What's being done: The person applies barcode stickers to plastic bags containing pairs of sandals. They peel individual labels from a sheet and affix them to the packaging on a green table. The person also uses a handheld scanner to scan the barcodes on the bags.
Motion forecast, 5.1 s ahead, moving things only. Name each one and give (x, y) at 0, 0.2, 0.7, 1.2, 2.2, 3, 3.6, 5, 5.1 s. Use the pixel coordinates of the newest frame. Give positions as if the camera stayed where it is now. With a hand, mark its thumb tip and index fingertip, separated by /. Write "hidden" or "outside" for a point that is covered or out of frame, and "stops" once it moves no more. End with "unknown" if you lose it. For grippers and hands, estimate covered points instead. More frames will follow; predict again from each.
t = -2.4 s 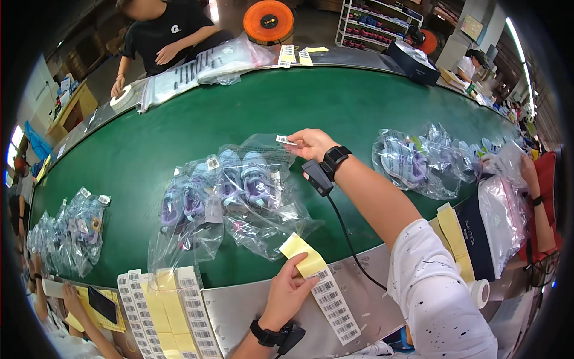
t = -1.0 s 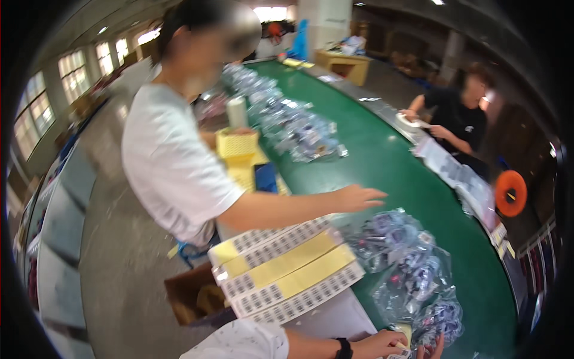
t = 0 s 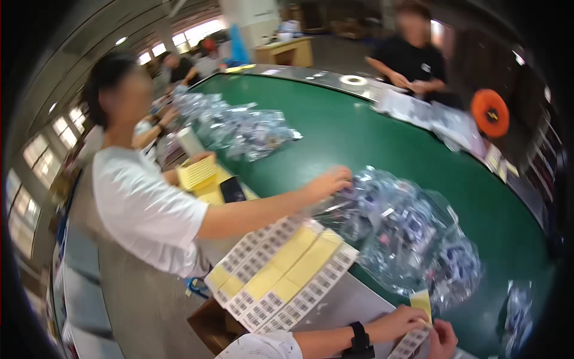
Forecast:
clear bag of blue-purple sandals: (453, 269) (453, 269) (453, 269) (431, 252) (416, 244) (415, 213) stops
white barcode sticker: hidden (425, 320) (439, 319) (483, 231) (460, 230) (442, 188) stops
left hand: (421, 324)/(424, 321) (411, 325)/(416, 319) (406, 328)/(415, 307) (412, 327)/(418, 305) (409, 327)/(416, 306) (410, 328)/(418, 311) (408, 328)/(417, 313) (422, 326)/(429, 317) (424, 327)/(431, 318)
right hand: (429, 331)/(431, 323) (422, 328)/(424, 324) (425, 330)/(428, 327) (468, 242)/(477, 233) (459, 230)/(459, 232) (454, 229)/(459, 219) (482, 254)/(488, 245) (427, 330)/(431, 322) (429, 331)/(433, 324)

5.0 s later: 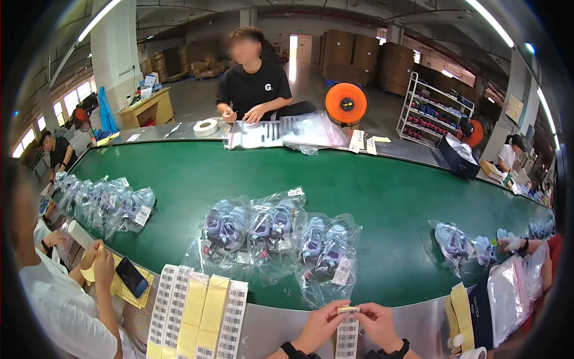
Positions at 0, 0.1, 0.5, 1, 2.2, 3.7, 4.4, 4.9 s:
barcode label strip with yellow backing: (348, 323) (350, 325) (351, 324) (350, 323) (354, 314) (362, 313) (361, 315) (353, 226)
clear bag of blue-purple sandals: (326, 253) (326, 253) (326, 253) (326, 253) (307, 248) (307, 248) (324, 244) (362, 245)
white barcode sticker: (348, 310) (351, 310) (350, 310) (348, 313) (361, 213) (343, 209) (356, 225) (362, 253)
left hand: (346, 315)/(349, 305) (348, 315)/(351, 305) (349, 316)/(350, 308) (348, 320)/(348, 306) (353, 320)/(348, 301) (363, 315)/(357, 299) (350, 303)/(351, 295) (360, 239)/(364, 234)
right hand: (355, 316)/(355, 307) (357, 315)/(358, 307) (363, 313)/(363, 307) (362, 313)/(364, 310) (352, 227)/(362, 218) (351, 210)/(350, 208) (356, 229)/(357, 235) (376, 250)/(373, 262)

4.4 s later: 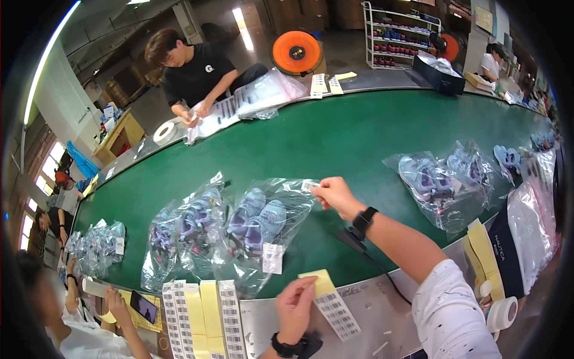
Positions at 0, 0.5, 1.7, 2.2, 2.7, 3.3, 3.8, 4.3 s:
barcode label strip with yellow backing: (328, 301) (274, 199) (301, 205) (298, 218) (264, 228) (236, 330) (247, 322) (310, 327)
clear bag of blue-purple sandals: (257, 227) (297, 219) (274, 216) (266, 214) (283, 220) (280, 228) (302, 228) (288, 235)
white barcode sticker: (309, 186) (324, 219) (320, 215) (314, 214) (259, 186) (193, 291) (217, 292) (252, 290)
left hand: (311, 288)/(312, 278) (291, 212)/(295, 204) (319, 221)/(313, 222) (310, 211)/(306, 218) (247, 189)/(251, 196) (186, 299)/(207, 304) (204, 307)/(222, 304) (249, 292)/(293, 325)
right hand: (311, 190)/(315, 196) (340, 211)/(343, 225) (323, 216)/(325, 223) (325, 217)/(326, 222) (347, 206)/(350, 210) (287, 175)/(285, 163) (283, 258)/(277, 240) (332, 210)/(330, 203)

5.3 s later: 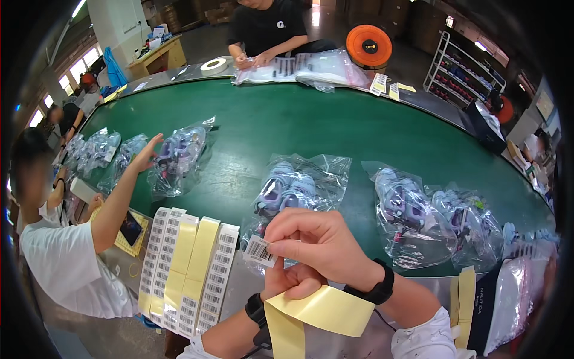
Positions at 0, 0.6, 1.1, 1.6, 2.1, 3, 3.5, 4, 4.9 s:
barcode label strip with yellow backing: (296, 312) (312, 295) (329, 276) (331, 276) (334, 276) (335, 306) (308, 268) (342, 283) (357, 282)
clear bag of blue-purple sandals: (289, 196) (289, 196) (289, 196) (266, 196) (230, 170) stops
clear bag of blue-purple sandals: (404, 208) (404, 208) (404, 208) (404, 208) (404, 208) (368, 198) (292, 174) stops
white barcode sticker: (260, 251) (275, 253) (320, 148) (313, 160) (274, 134) (274, 134) (274, 134) (274, 134) hidden
left hand: (260, 238)/(292, 272) (286, 243)/(314, 276) (317, 246)/(325, 275) (321, 248)/(327, 276) (323, 248)/(329, 275) (354, 280)/(334, 298) (302, 242)/(306, 243) (341, 268)/(346, 257) (352, 272)/(352, 251)
right hand: (275, 248)/(271, 246) (311, 250)/(307, 252) (333, 148)/(338, 150) (323, 161)/(328, 160) (322, 164)/(331, 156) (380, 220)/(388, 190) (331, 230)/(334, 230) (353, 271)/(352, 273) (371, 260)/(372, 256)

